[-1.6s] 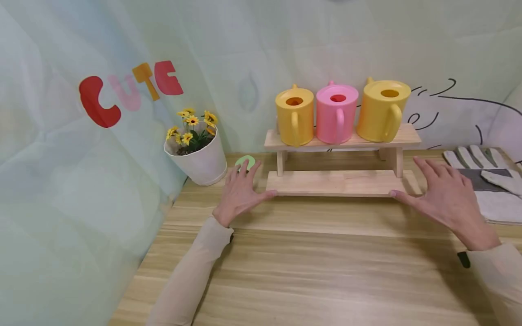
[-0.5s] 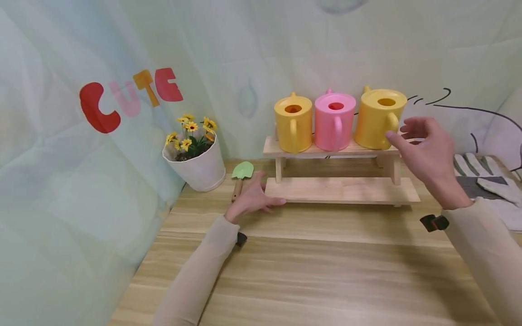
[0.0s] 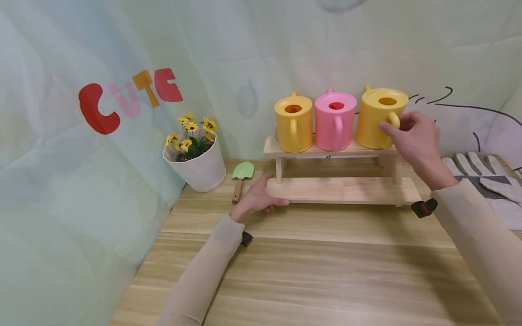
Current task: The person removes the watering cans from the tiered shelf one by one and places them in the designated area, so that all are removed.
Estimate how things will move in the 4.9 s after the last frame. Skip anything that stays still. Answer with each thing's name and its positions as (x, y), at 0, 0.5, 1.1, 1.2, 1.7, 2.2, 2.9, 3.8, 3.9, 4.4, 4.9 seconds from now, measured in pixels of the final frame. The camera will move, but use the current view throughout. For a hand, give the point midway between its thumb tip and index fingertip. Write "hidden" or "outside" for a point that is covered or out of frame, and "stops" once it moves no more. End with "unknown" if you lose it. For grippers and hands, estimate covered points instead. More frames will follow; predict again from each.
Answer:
large yellow watering can: (381, 118) (381, 117) (381, 117) (380, 117) (381, 118) (385, 119) (395, 127) (411, 157) (412, 161) (412, 179) (413, 199)
right hand: (376, 123) (368, 123) (373, 124) (374, 124) (380, 126) (385, 129) (394, 141) (412, 177) (411, 180) (410, 201) (411, 220)

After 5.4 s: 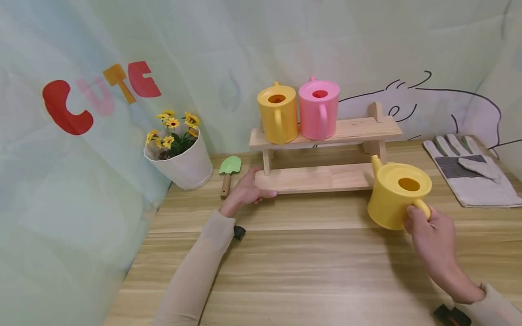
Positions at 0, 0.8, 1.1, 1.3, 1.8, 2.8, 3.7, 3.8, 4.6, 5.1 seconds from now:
large yellow watering can: (398, 195) (397, 203) (398, 206) (399, 207) (399, 207) (388, 218) stops
right hand: (397, 215) (397, 222) (395, 228) (396, 230) (391, 225) (417, 191) (363, 135) (355, 133) (319, 119) (309, 116)

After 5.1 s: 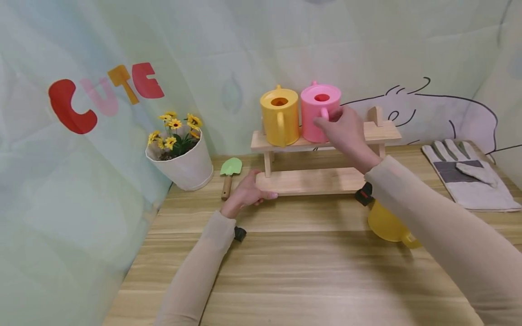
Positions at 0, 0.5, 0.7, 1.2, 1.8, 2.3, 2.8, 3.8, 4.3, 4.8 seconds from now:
pink watering can: (320, 112) (320, 113) (320, 113) (320, 113) (321, 114) (325, 114) (328, 117) (334, 128) (340, 136) (345, 144)
right hand: (311, 119) (307, 121) (305, 120) (305, 120) (314, 122) (317, 124) (322, 129) (330, 143) (337, 151) (341, 162)

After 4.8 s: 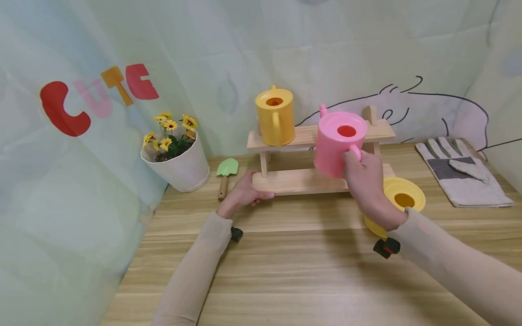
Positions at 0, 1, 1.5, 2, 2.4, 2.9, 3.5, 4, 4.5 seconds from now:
pink watering can: (340, 143) (343, 165) (345, 179) (348, 192) (348, 198) (349, 207) (349, 210) stops
right hand: (336, 161) (340, 186) (341, 197) (343, 210) (343, 216) (343, 225) (342, 229) (339, 235) (339, 231)

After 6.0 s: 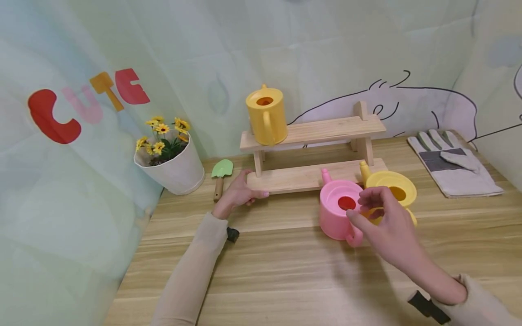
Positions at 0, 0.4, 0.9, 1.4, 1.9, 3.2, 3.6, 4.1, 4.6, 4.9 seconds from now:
right hand: (342, 203) (329, 185) (300, 163) (278, 142) (265, 131) (247, 131) (249, 129) (246, 125) (250, 126) (253, 125)

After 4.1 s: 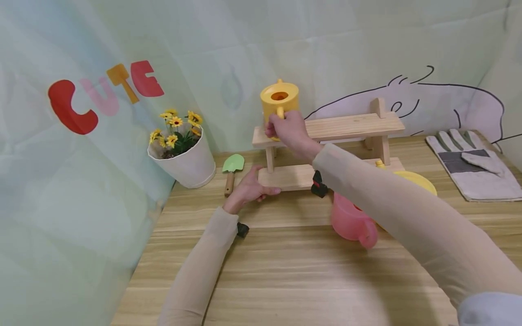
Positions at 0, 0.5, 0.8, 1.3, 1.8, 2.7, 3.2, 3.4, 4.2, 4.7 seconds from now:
small yellow watering can: (280, 108) (279, 109) (280, 110) (281, 110) (280, 115) (285, 129) (288, 141) (288, 145) (297, 163) (300, 178)
right hand: (259, 121) (264, 121) (267, 121) (270, 124) (271, 131) (278, 148) (281, 162) (283, 166) (292, 186) (295, 202)

